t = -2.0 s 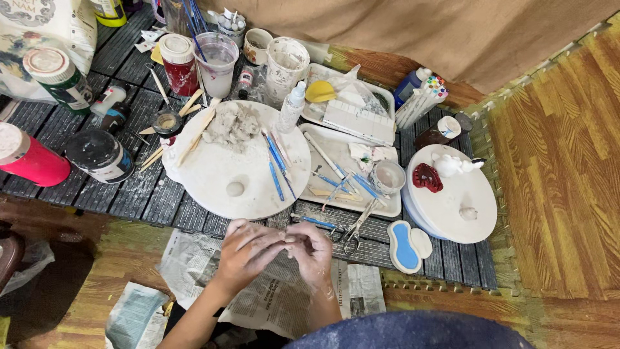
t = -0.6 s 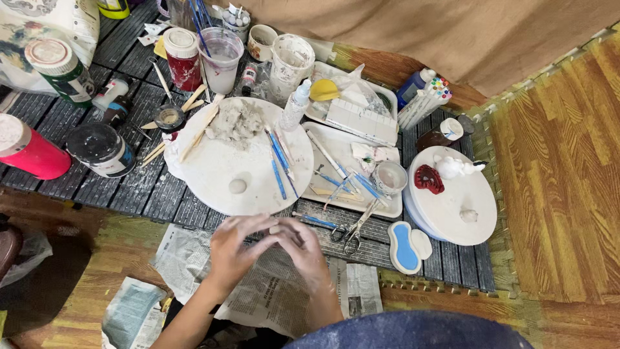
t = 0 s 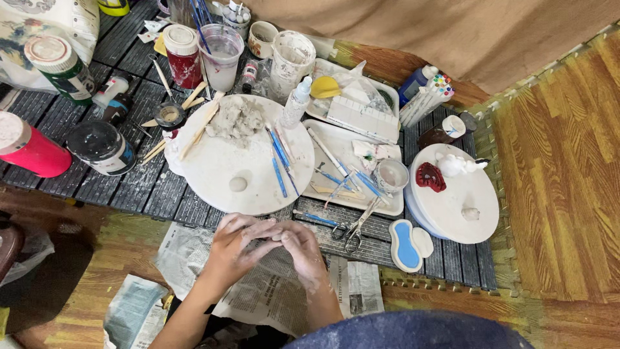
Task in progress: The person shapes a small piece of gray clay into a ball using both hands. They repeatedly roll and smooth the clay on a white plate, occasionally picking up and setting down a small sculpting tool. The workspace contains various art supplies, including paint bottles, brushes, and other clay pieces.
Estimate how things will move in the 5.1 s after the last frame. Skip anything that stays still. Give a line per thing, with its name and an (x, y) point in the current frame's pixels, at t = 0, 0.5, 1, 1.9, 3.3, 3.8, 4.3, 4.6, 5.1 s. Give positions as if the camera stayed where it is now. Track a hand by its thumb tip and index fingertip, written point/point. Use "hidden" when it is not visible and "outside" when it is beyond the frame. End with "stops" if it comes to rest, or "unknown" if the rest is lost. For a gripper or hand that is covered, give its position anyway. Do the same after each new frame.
small gray clay piece: (276, 236) (274, 234) (262, 235) (262, 228) (289, 204) (278, 224) (274, 222) (274, 225) (278, 225)
left hand: (277, 246)/(271, 223) (275, 246)/(266, 216) (269, 243)/(268, 218) (270, 240)/(267, 211) (243, 182)/(241, 167) (273, 230)/(270, 212) (276, 231)/(270, 206) (276, 239)/(274, 219) (274, 237)/(275, 221)
right hand: (283, 234)/(275, 234) (284, 235)/(272, 234) (269, 236)/(263, 231) (273, 224)/(268, 219) (293, 199)/(287, 194) (287, 217)/(276, 212) (279, 224)/(275, 214) (280, 222)/(278, 218) (279, 226)/(282, 211)

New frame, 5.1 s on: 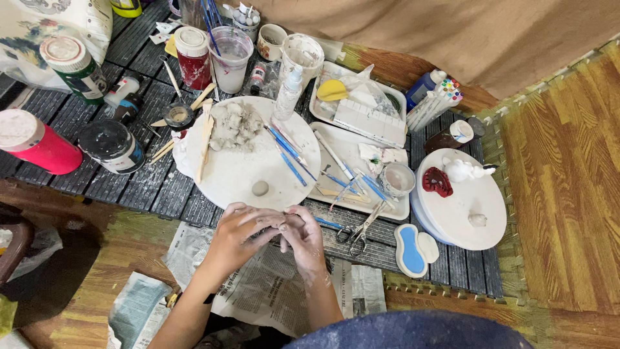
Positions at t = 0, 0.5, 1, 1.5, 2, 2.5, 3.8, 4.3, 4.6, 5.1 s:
small gray clay piece: (282, 224) (282, 228) (279, 229) (288, 213) (283, 213) (289, 210) (283, 226) (280, 230) (283, 235) (283, 221)
left hand: (278, 236)/(279, 220) (279, 239)/(278, 223) (278, 240)/(278, 219) (232, 149)/(219, 136) (235, 140)/(226, 138) (221, 152)/(217, 147) (276, 235)/(277, 220) (280, 237)/(278, 223) (281, 244)/(279, 229) (269, 228)/(266, 210)
right hand: (283, 225)/(286, 210) (286, 225)/(286, 217) (287, 226)/(285, 218) (294, 211)/(286, 210) (288, 211)/(278, 205) (293, 214)/(289, 199) (285, 230)/(284, 216) (284, 229)/(282, 221) (285, 232)/(282, 221) (289, 225)/(285, 210)

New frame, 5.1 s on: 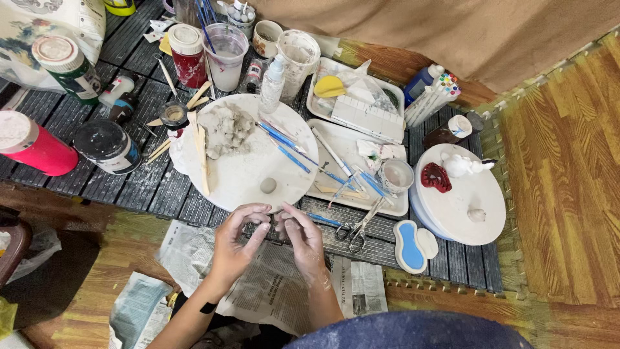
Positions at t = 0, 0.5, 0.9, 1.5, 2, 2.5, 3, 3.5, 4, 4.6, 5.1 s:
small gray clay piece: (282, 219) (273, 235) (285, 230) hidden hidden hidden hidden hidden hidden hidden (297, 232)
left hand: (268, 227)/(264, 209) (264, 225)/(263, 212) (257, 218)/(269, 211) (238, 200)/(276, 197) (232, 283)/(248, 204) (232, 207)/(297, 192) (251, 231)/(318, 217) (283, 238)/(310, 215) (274, 210)/(308, 216) (235, 205)/(279, 195) (273, 230)/(287, 222)
right hand: (288, 224)/(284, 208) (279, 232)/(278, 226) (288, 224)/(283, 220) (262, 238)/(256, 228) (245, 286)/(252, 212) (235, 322)/(237, 247) (213, 332)/(218, 256) (283, 227)/(306, 207) (291, 237)/(290, 222) (263, 249)/(265, 235) (296, 243)/(306, 228)

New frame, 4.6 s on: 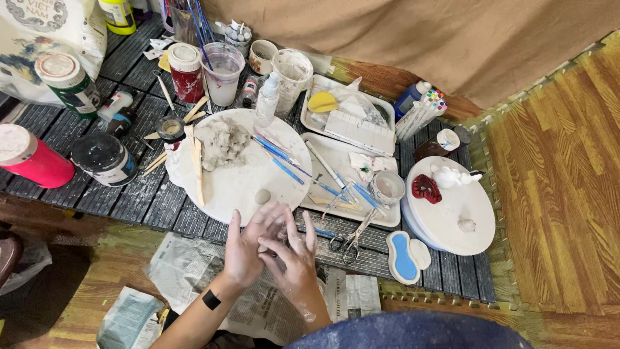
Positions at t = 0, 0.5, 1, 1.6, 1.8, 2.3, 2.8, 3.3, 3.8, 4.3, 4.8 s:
small gray clay piece: hidden (294, 239) (292, 245) (283, 237) (284, 237) (290, 246) (288, 247) (285, 247) (280, 242) stops
left hand: (233, 213)/(276, 204) (271, 237)/(284, 229) (289, 254)/(287, 241) (277, 242)/(275, 227) (279, 245)/(279, 231) (288, 254)/(291, 242) (286, 254)/(289, 239) (282, 256)/(285, 242) (282, 251)/(280, 228) (284, 252)/(271, 213) (281, 250)/(270, 214)
right hand: (261, 256)/(263, 243) (293, 251)/(303, 236) (311, 234)/(298, 234) (295, 243)/(290, 232) (296, 243)/(299, 231) (290, 250)/(297, 237) (288, 250)/(295, 233) (283, 251)/(283, 243) (280, 248)/(288, 230) stops

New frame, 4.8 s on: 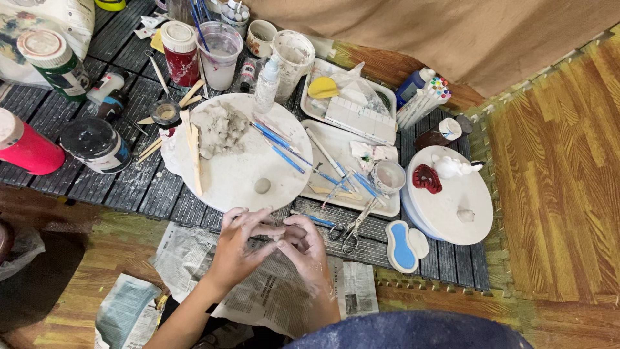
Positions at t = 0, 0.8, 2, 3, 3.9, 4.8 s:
small gray clay piece: (277, 236) (276, 233) (235, 209) (229, 200) hidden hidden
blue-handled sculpting tool: (289, 160) (289, 160) (289, 160) (295, 194) (290, 180) (289, 176)
left hand: (280, 244)/(269, 207) (282, 243)/(266, 204) (232, 209)/(234, 198) (233, 206)/(226, 195) (238, 194)/(237, 176) (253, 195)/(244, 180)
right hand: (279, 240)/(286, 222) (284, 233)/(289, 216) (293, 205)/(292, 197) (299, 180)/(296, 169) (275, 181)/(274, 175) (273, 179)/(272, 176)

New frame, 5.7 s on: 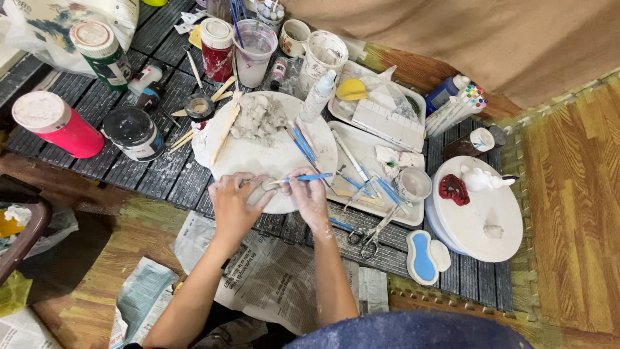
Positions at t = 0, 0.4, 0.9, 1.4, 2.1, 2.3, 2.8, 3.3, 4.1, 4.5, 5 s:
small gray clay piece: hidden hidden hidden hidden hidden hidden (262, 187) (274, 185) (274, 190) stops
blue-handled sculpting tool: (308, 177) (310, 177) (308, 179) (311, 178) (313, 177) (316, 177) (306, 191) (304, 195) hidden hidden hidden
right hand: (292, 180)/(291, 177) (295, 180)/(295, 177) (289, 181)/(290, 177) (294, 179)/(294, 175) (296, 179)/(295, 177) (303, 175)/(303, 172) (310, 179)/(301, 171) (285, 189)/(287, 179) (281, 191)/(286, 180) stops

